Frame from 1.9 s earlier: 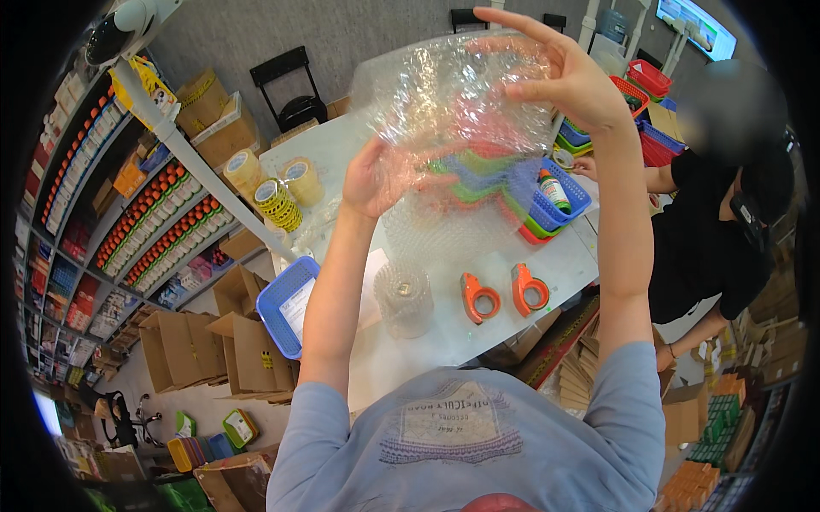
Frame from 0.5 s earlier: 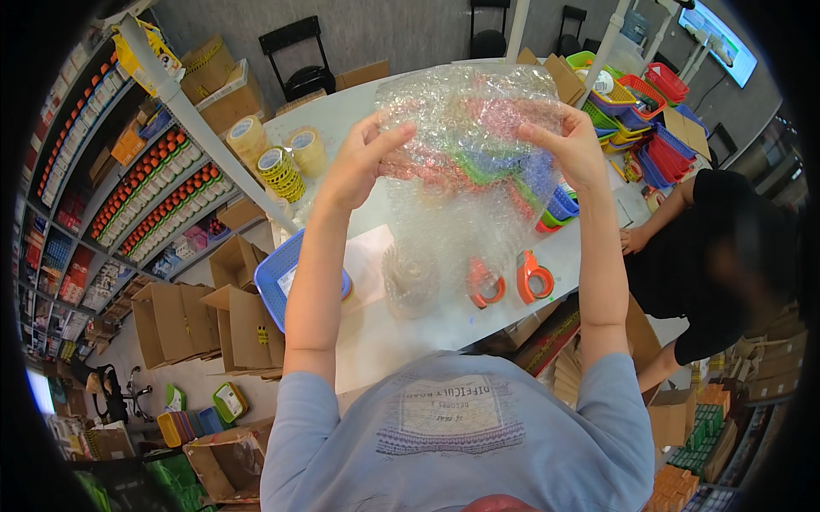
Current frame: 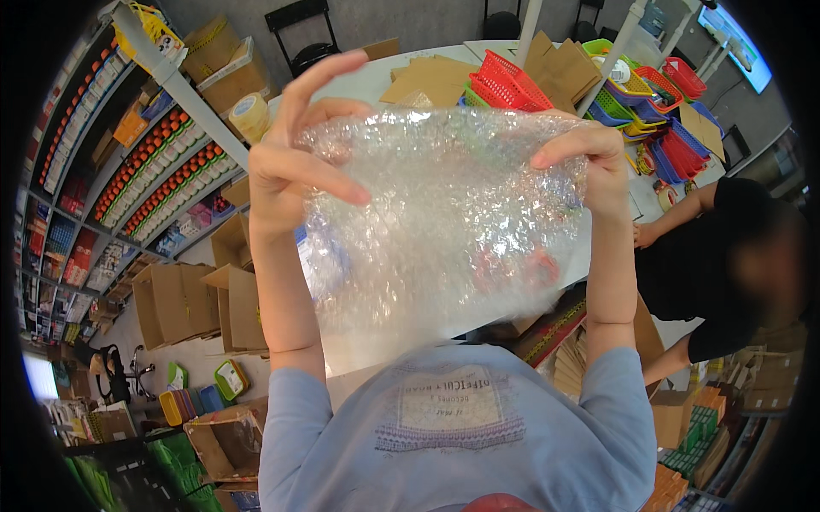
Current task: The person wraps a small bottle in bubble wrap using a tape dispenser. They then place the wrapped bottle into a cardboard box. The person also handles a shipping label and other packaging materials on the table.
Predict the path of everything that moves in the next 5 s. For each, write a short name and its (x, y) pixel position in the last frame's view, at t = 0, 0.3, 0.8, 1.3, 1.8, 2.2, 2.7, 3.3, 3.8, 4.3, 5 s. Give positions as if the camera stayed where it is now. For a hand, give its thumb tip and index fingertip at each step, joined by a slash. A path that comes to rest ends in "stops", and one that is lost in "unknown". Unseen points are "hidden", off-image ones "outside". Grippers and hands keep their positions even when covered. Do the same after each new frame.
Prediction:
clear bubble wrap sheet: (442, 211) (412, 176) (398, 231) (414, 224) (418, 218) (422, 225) (446, 220) (420, 223) stops
orange tape dispenser: (495, 270) (495, 270) (495, 270) (495, 270) (495, 270) (495, 270) (495, 270) (493, 269) (515, 296) (532, 298) (497, 292)
left hand: (340, 162)/(367, 163) (336, 158)/(328, 105) (338, 248)/(342, 219) (443, 262)/(410, 196) (420, 288)/(396, 218) (427, 283)/(402, 232) (417, 292)/(399, 219) (420, 238)/(418, 209) (467, 275)/(478, 270) (321, 186)/(324, 189) (379, 248)/(375, 253)
right hand: (549, 164)/(535, 167) (536, 114)/(484, 123) (454, 245)/(450, 218) (448, 228)/(450, 196) (415, 299)/(414, 219) (423, 282)/(421, 232) (430, 288)/(435, 230) (486, 288)/(492, 277) (526, 310)/(527, 317) (546, 329)/(533, 291) (503, 314)/(495, 285)

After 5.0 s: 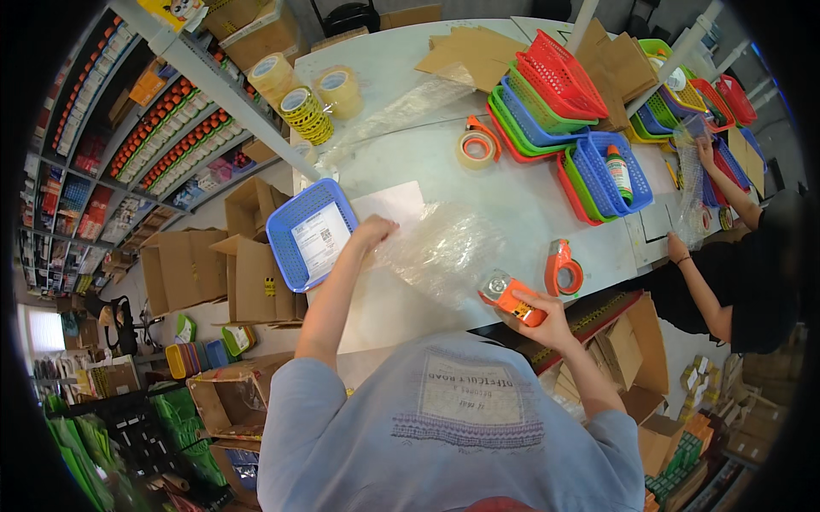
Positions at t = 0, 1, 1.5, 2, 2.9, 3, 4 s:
clear bubble wrap sheet: (442, 251) (453, 244) (564, 229) (526, 217) (509, 251) (519, 248) (495, 245)
small bubble-wrapped bottle: (439, 253) (436, 250) (489, 247) (461, 228) (451, 252) (457, 249) (448, 256)
orange tape dispenser: (515, 300) (484, 287) (502, 311) (472, 296) (501, 265) stops
left hand: (397, 228)/(393, 232) (395, 234)/(394, 221) (446, 247)/(451, 221) (406, 261)/(401, 207) (439, 278)/(438, 217) (445, 279)/(437, 217) (414, 298)/(395, 237)
right hand: (518, 321)/(514, 291) (490, 311)/(483, 282) (502, 340)/(498, 311) (473, 312)/(465, 299) (492, 288)/(485, 264) (490, 290)/(484, 265) (449, 275)/(421, 234)

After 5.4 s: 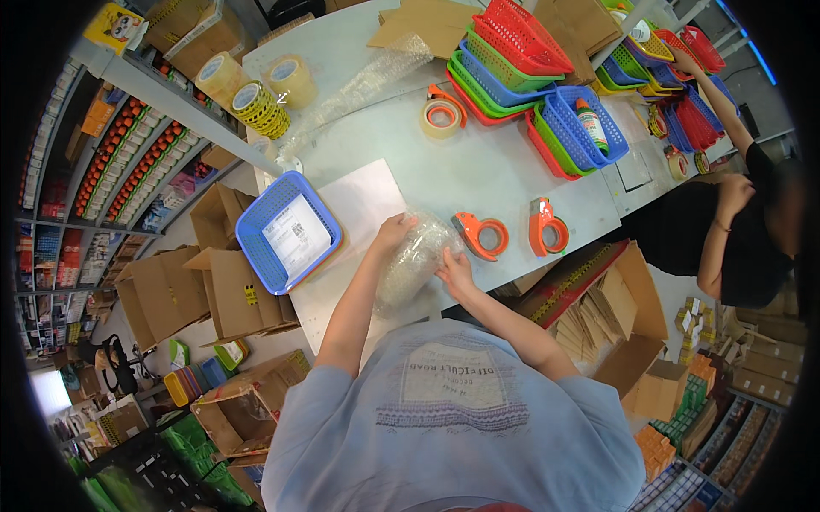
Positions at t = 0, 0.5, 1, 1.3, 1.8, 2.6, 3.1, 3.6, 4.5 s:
clear bubble wrap sheet: (415, 262) (421, 263) (419, 263) (415, 268) (404, 266) (411, 244) (393, 239) (401, 246) (404, 252)
small bubble-wrapped bottle: (411, 266) (416, 269) (414, 269) (411, 274) (401, 271) (407, 252) (388, 243) (396, 251) (400, 255)
orange tape dispenser: (482, 236) (484, 232) (505, 217) (432, 205) (441, 238) (459, 254) (506, 267) (522, 272) (447, 203)
left hand: (417, 218)/(416, 219) (425, 243)/(413, 240) (444, 257)/(438, 240) (445, 256)/(436, 242) (430, 241)/(418, 241) (408, 228)/(397, 232) (404, 236)/(397, 199) (405, 261)/(407, 195) (447, 247)/(405, 212)
right hand: (446, 247)/(446, 252) (476, 261)/(479, 252) (503, 223)/(514, 204) (417, 200)/(430, 190) (443, 250)/(439, 233) (464, 274)/(458, 251) (503, 257)/(499, 248) (521, 268)/(521, 252) (429, 195)/(439, 186)

